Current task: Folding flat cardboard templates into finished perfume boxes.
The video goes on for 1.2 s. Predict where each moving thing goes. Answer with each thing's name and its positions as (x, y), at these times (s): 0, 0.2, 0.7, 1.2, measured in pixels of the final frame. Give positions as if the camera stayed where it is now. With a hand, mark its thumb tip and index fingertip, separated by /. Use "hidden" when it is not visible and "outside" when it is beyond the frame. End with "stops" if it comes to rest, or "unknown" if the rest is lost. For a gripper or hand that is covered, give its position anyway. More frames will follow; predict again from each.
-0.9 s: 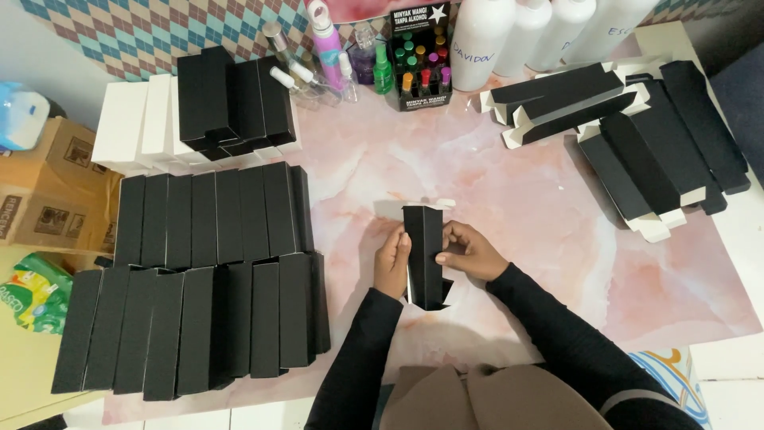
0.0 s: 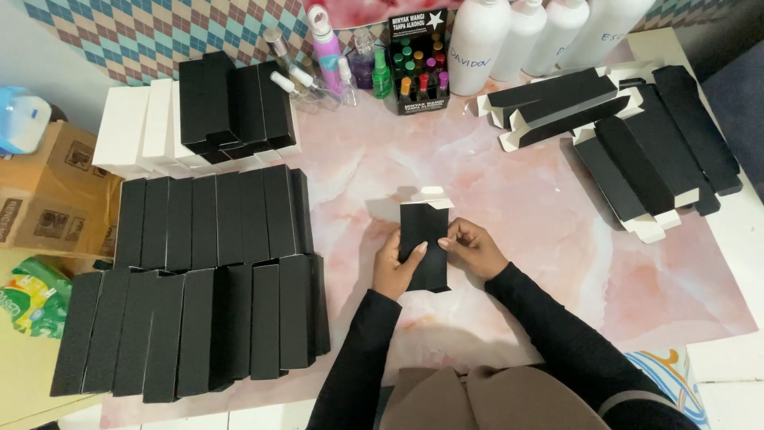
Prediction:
black cardboard perfume box template: (425, 245) (429, 251) (445, 228) (435, 263)
left hand: (425, 244)/(417, 221) (424, 245)/(423, 231) stops
right hand: (441, 239)/(447, 240) (443, 234)/(450, 241) (456, 220)/(463, 230) (447, 237)/(460, 246)

